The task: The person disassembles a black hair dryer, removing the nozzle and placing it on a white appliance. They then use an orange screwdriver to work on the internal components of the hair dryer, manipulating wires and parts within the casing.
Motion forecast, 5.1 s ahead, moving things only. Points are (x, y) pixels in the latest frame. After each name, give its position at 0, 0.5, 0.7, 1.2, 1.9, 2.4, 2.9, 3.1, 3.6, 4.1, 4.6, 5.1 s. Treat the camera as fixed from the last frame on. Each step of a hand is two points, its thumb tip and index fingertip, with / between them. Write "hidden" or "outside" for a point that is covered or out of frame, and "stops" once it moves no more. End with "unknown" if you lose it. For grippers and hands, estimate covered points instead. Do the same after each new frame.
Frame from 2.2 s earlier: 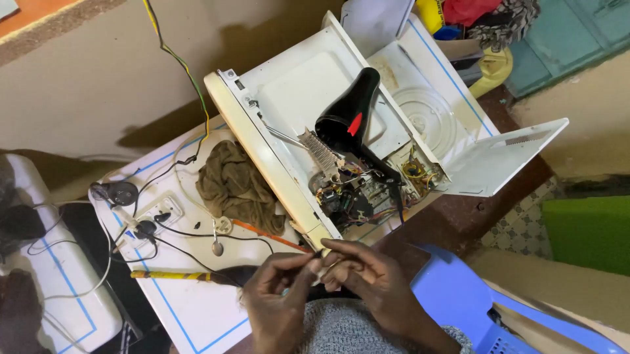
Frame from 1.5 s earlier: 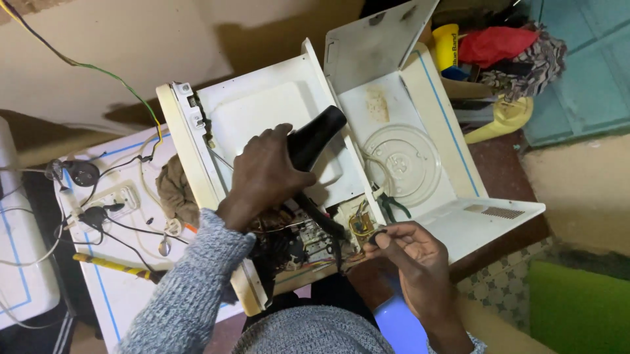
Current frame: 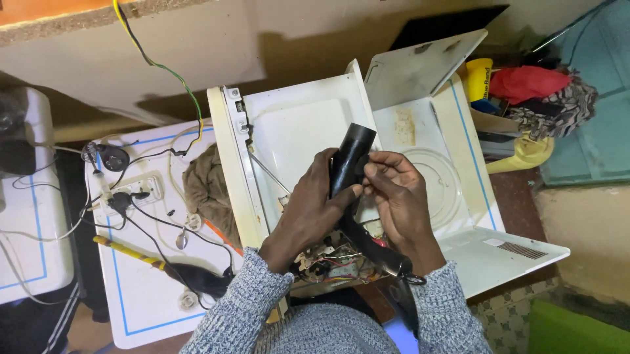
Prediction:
black hair dryer: (344, 187) (347, 179) (349, 176) (351, 190) (352, 189) (352, 191) (349, 188) (351, 187) (353, 190) (353, 193) stops
small black plastic piece: (365, 167) (364, 164) (363, 162) (364, 162) (362, 157) (361, 158) (362, 153) (364, 150) (359, 155) (361, 160) (368, 163) (367, 159)
left hand: (363, 189)/(338, 153) (364, 180)/(338, 141) (364, 165)/(338, 141) (351, 159)/(337, 147) (357, 160)/(340, 143) (356, 161)/(338, 151) (350, 149)/(344, 147) (351, 148)/(348, 148) (360, 159)/(353, 145) (359, 166)/(355, 144) (366, 166)/(359, 144) (368, 157)/(358, 146)
right hand: (367, 166)/(371, 156) (362, 164)/(367, 163) (361, 163)/(366, 162) (366, 158)/(372, 157) (363, 159)/(369, 154) (361, 162)/(366, 157) (363, 156)/(365, 150) (360, 152)/(363, 146) (362, 157)/(369, 153) (367, 165)/(376, 155) (372, 166)/(382, 160) (370, 159)/(379, 154)

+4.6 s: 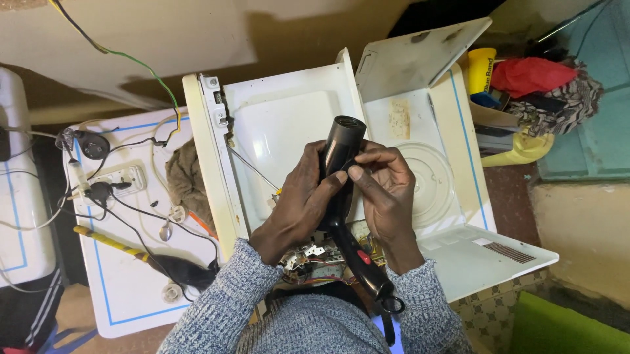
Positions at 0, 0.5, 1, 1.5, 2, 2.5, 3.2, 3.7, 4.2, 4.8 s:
black hair dryer: (338, 202) (337, 200) (331, 193) (334, 196) (335, 198) (334, 196) (311, 148) (323, 170) stops
small black plastic piece: (350, 165) (348, 161) (347, 157) (345, 157) (347, 156) (349, 175) (375, 187) (319, 223) (144, 313) (155, 314)
left hand: (344, 173)/(340, 145) (347, 163)/(339, 148) (336, 154)/(333, 144) (336, 161)/(335, 143) (339, 161)/(333, 144) (331, 165)/(332, 144) (322, 160)/(289, 135) (284, 257)/(300, 210) (136, 319)/(141, 304) (155, 332)/(166, 297)
right hand: (355, 170)/(365, 163) (352, 162)/(362, 157) (347, 160)/(355, 144) (344, 159)/(358, 143) (348, 155)/(362, 143) (354, 176)/(362, 172) (381, 192)/(387, 180) (330, 232)/(336, 224) outside/(176, 353) (208, 281)/(216, 282)

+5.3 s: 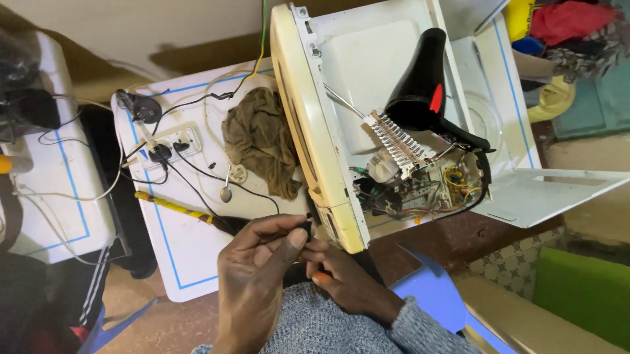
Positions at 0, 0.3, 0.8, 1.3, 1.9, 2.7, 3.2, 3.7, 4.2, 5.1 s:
orange hacksaw blade: (321, 279) (430, 261) (386, 234) (378, 220) (366, 221) (376, 227) (369, 221) stops
small black plastic piece: (306, 227) (342, 224) (361, 223) (364, 222) stops
left hand: (302, 237)/(303, 218) (342, 231)/(338, 224) (360, 230)/(358, 223) (368, 238)/(368, 231) (364, 240)/(370, 233) (369, 237)/(371, 233) (371, 234)/(370, 226) (375, 233)/(366, 227) (371, 227)/(369, 232) (373, 226)/(369, 232)
right hand: (309, 272)/(291, 252) (401, 272)/(391, 284) (389, 258)/(393, 230) (383, 258)/(389, 229) (376, 260)/(372, 231) (393, 258)/(379, 233) (384, 255)/(378, 230) (388, 255)/(377, 232) (391, 248)/(376, 226) (391, 246)/(381, 229)

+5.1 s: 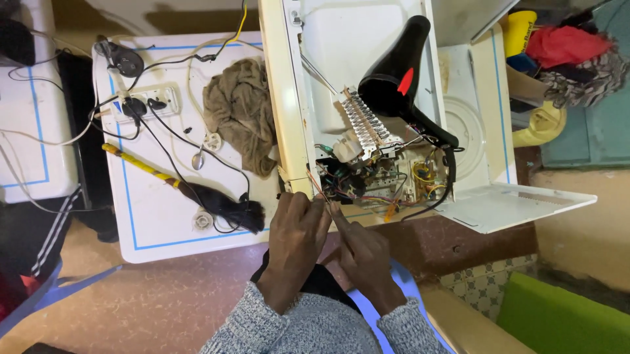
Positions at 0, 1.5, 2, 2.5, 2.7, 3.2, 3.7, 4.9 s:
orange hacksaw blade: (325, 199) (321, 195) (329, 203) (331, 206) (317, 187) (362, 224) (356, 204) (352, 221)
small black plastic piece: (320, 200) (317, 196) (317, 192) (316, 193) (313, 191) (316, 193) (321, 218) (298, 238)
left hand: (326, 201)/(321, 207) (321, 203)/(321, 200) (321, 199)/(321, 193) (324, 198)/(315, 201) (318, 197)/(316, 193) (319, 211)/(317, 192) (315, 213)/(309, 202) (292, 238)/(292, 219)
right hand: (346, 229)/(336, 208) (343, 229)/(332, 204) (355, 244)/(343, 213) (347, 247)/(340, 217) (340, 220)/(328, 198) (357, 225)/(351, 214) (328, 218)/(327, 219) (312, 242)/(311, 246)

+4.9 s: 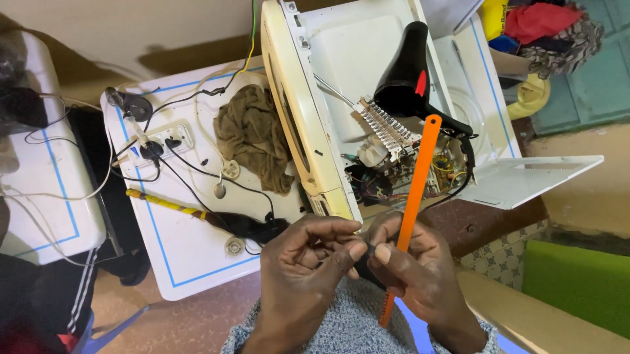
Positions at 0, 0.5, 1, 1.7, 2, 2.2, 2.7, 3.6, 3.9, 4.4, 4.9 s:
orange hacksaw blade: (409, 220) (408, 232) (412, 221) (404, 214) (397, 216) (369, 233) (413, 217) (390, 194) (359, 239) (372, 233) (259, 196)
small black plastic piece: (365, 244) (382, 248) (381, 235) (363, 231) (366, 234) (355, 238) (348, 236) (342, 234) (345, 242) (336, 267) (358, 310)
left hand: (363, 245)/(357, 228) (377, 249)/(375, 238) (379, 237)/(371, 230) (356, 227)/(351, 216) (361, 237)/(364, 226) (349, 239)/(356, 236) (346, 238)/(331, 222) (339, 234)/(338, 236) (341, 238)/(339, 245) (331, 263)/(330, 264) (356, 311)/(366, 305)
right hand: (379, 246)/(375, 250) (389, 246)/(382, 250) (388, 234)/(389, 240) (379, 224)/(372, 238) (378, 232)/(372, 243) (367, 240)/(360, 241) (380, 229)/(383, 236) (398, 199)/(391, 209) (378, 240)/(376, 252) (382, 239)/(375, 250) (290, 228)/(273, 201)

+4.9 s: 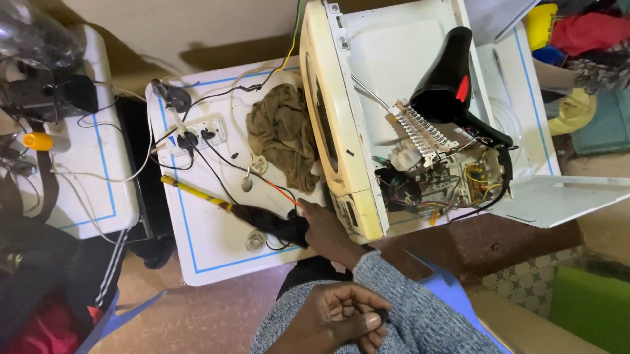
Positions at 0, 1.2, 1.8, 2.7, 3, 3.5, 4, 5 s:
orange hacksaw blade: (285, 194) (326, 183) (326, 183) (326, 183) (326, 183) (326, 183) (321, 225) (432, 254)
small black plastic piece: (382, 316) (468, 248) (513, 252) (500, 235) (451, 251) (323, 263) (301, 241) (402, 262)
left hand: (380, 316)/(390, 311) (459, 254)/(452, 246) (512, 258)/(503, 255) (501, 241)/(504, 243) (456, 258)/(451, 252) (323, 266)/(332, 254) (298, 247)/(302, 240) (401, 262)/(405, 266)
right hand: (314, 228)/(299, 199) (482, 252)/(477, 247) (527, 253)/(522, 251) (506, 246)/(500, 238) (450, 259)/(454, 259) (313, 220)/(313, 218) (324, 242)/(317, 239) (414, 271)/(403, 284)

